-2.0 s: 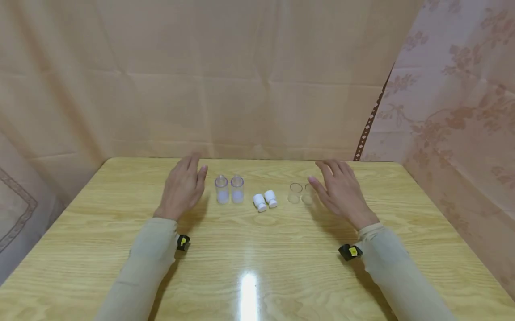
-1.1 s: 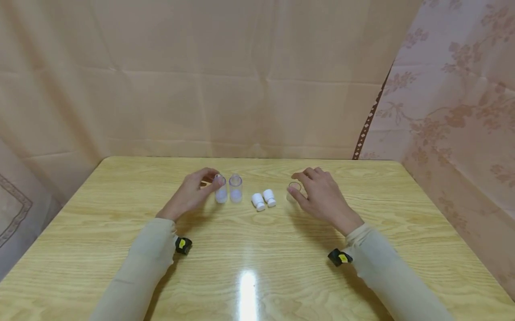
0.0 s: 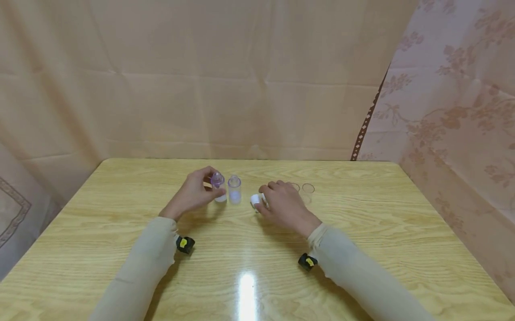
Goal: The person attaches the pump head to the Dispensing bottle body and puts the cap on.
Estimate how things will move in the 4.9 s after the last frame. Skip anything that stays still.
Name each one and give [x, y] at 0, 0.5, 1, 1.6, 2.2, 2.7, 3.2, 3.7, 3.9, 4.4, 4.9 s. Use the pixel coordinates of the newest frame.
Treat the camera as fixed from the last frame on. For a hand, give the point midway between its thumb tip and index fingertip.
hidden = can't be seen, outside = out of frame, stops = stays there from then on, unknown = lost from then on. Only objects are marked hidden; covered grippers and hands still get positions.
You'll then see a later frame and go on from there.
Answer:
clear dispensing bottle body: [219, 187] [218, 185] [219, 183] [224, 181] [241, 186] [250, 194] [252, 197] [253, 199] stops
white pump head: [256, 202] [254, 201] [254, 202] [261, 192] [280, 188] [284, 186] [286, 185] [280, 186] [279, 186] [278, 188] [274, 191]
left hand: [224, 185] [224, 182] [225, 180] [231, 179] [248, 187] [258, 196] [258, 201] stops
right hand: [259, 199] [255, 202] [255, 202] [259, 193] [276, 187] [281, 185] [281, 185] [277, 187] [276, 188] [275, 190] [271, 193]

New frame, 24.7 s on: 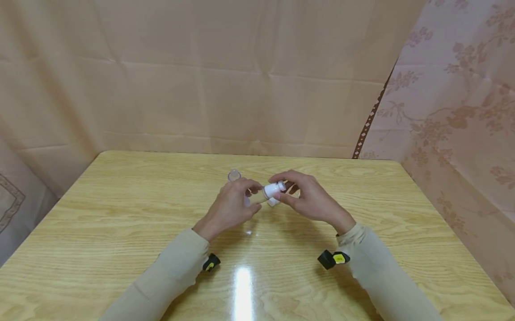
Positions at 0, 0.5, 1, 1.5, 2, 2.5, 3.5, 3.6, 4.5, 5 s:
right hand: [273, 190] [272, 191] [272, 190] [272, 191] [272, 191] [278, 188] [291, 185] [291, 186] [293, 193] [293, 196]

